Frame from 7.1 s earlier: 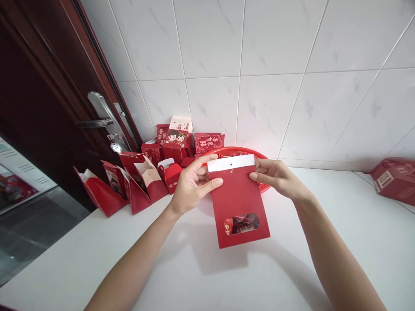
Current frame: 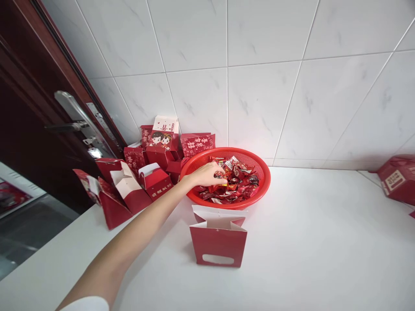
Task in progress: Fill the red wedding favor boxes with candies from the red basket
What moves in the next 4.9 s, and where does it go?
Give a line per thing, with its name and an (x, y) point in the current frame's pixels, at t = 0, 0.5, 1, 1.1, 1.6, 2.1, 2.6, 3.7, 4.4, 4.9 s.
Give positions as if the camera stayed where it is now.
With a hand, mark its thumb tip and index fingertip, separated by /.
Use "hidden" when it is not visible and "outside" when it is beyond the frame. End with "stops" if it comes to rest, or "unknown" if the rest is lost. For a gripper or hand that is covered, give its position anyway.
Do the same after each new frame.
bunch of red wrapped candies: hidden (231, 180) (225, 171) (225, 171) (225, 171) (226, 169) (225, 168) (229, 163) (227, 155) (228, 158)
left hand: (226, 182)/(225, 175) (230, 180)/(238, 176) (224, 169)/(230, 167) (223, 170)/(230, 170) (222, 174)/(230, 173) (219, 170)/(228, 168) (219, 166)/(227, 159) (232, 166)/(233, 166) (227, 163)/(228, 157) (222, 160)/(224, 160)

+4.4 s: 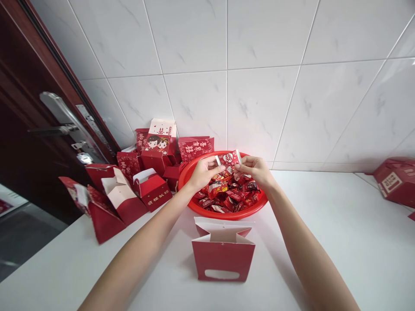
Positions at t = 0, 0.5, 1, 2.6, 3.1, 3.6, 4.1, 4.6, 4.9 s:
bunch of red wrapped candies: (228, 160) (229, 162) (230, 163) (237, 166) (236, 167) (243, 162) (250, 159) (243, 163) (243, 165)
left hand: (229, 168)/(229, 162) (223, 165)/(225, 164) (222, 166)/(224, 155) (228, 173)/(231, 167) (223, 178)/(225, 172) (243, 159)/(232, 163) (235, 200)/(243, 202) (228, 208)/(233, 210) (226, 208)/(229, 211)
right hand: (234, 166)/(237, 167) (238, 162)/(238, 161) (235, 166)/(238, 159) (235, 170)/(240, 163) (239, 169)/(241, 161) (241, 171)/(238, 160) (246, 162)/(247, 157) (242, 163)/(242, 160) (241, 164)/(242, 161)

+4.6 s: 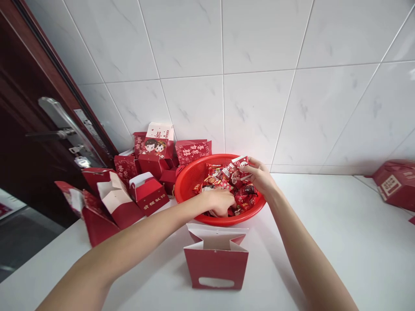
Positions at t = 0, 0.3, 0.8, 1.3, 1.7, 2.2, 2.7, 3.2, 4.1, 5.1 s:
bunch of red wrapped candies: (239, 167) (239, 169) (237, 169) (235, 170) (234, 171) (233, 172) (233, 171) (233, 170) (235, 171) (239, 169)
left hand: (224, 213)/(230, 215) (222, 213)/(226, 216) (223, 205)/(224, 199) (221, 177)/(223, 175) (220, 174)/(206, 181) (212, 169)/(210, 179) (222, 201)/(226, 198) (231, 181)/(231, 174) (232, 178)/(225, 170) (223, 180)/(221, 185)
right hand: (238, 168)/(239, 164) (237, 169)/(238, 165) (236, 169)/(237, 165) (236, 173)/(235, 168) (234, 177)/(233, 170) (234, 177)/(233, 171) (235, 177)/(234, 172) (234, 173)/(236, 165) (230, 174)/(233, 166) (234, 168)/(239, 163)

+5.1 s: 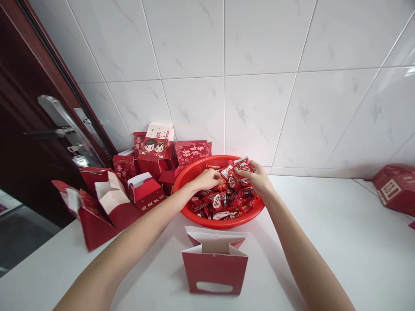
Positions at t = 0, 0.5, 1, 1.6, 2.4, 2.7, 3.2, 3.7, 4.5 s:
bunch of red wrapped candies: (239, 170) (239, 171) (238, 170) (242, 169) (241, 169) (241, 170) (238, 169) (236, 171) (247, 167)
left hand: (223, 181)/(221, 186) (216, 183)/(218, 185) (219, 204)/(230, 201) (229, 178)/(228, 169) (232, 180)/(230, 169) (232, 175)/(231, 170) (232, 173)/(231, 171) (234, 175)/(231, 172) (227, 208)/(225, 200)
right hand: (234, 169)/(239, 165) (234, 171)/(240, 166) (234, 171)/(240, 167) (238, 164)/(240, 163) (236, 169)/(239, 165) (234, 170)/(237, 166) (232, 172)/(233, 168) (230, 176)/(230, 171) (239, 166)/(242, 163)

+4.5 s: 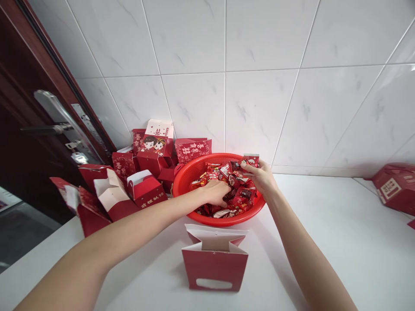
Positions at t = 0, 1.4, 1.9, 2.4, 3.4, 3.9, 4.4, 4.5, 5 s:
bunch of red wrapped candies: (248, 165) (250, 164) (251, 164) (247, 165) (235, 165) (267, 178) (261, 223) (258, 223) (224, 242)
left hand: (226, 206)/(225, 198) (230, 202)/(232, 200) (231, 172)/(231, 170) (230, 163)/(230, 162) (203, 164)/(197, 158) (188, 209)/(194, 193) (219, 238)/(222, 244) (215, 246)/(224, 241) (206, 261)/(221, 247)
right hand: (239, 164)/(243, 161) (242, 161)/(245, 159) (244, 159)/(247, 159) (240, 164)/(241, 162) (226, 169)/(226, 158) (251, 189)/(253, 164) (249, 236)/(245, 209) (244, 239)/(238, 211) (226, 249)/(204, 239)

